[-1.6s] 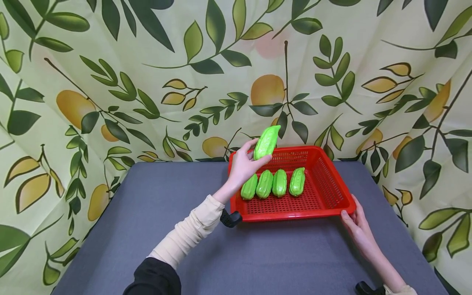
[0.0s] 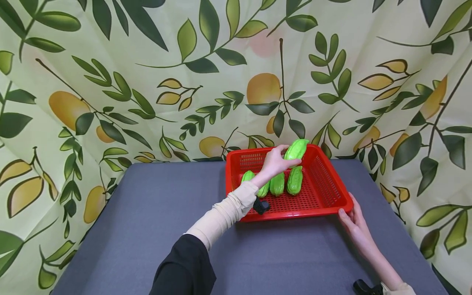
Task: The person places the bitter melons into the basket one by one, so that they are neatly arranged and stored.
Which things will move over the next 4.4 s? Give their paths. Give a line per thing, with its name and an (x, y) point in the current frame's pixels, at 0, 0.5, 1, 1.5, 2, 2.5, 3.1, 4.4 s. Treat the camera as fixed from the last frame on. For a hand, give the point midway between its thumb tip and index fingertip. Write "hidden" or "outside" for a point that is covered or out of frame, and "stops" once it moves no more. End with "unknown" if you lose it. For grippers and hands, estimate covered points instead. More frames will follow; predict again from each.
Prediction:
green bitter melon: (296, 151) (299, 156) (304, 165) (306, 167) (307, 169) (309, 174) (312, 179) (309, 183)
left hand: (299, 154) (303, 158) (308, 166) (310, 170) (312, 175) (314, 180) (314, 179) (297, 159)

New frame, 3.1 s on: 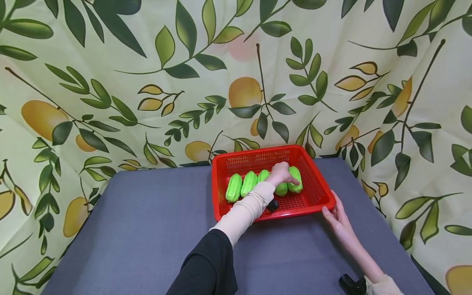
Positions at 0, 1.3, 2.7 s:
left hand: (298, 179) (279, 160) (221, 167)

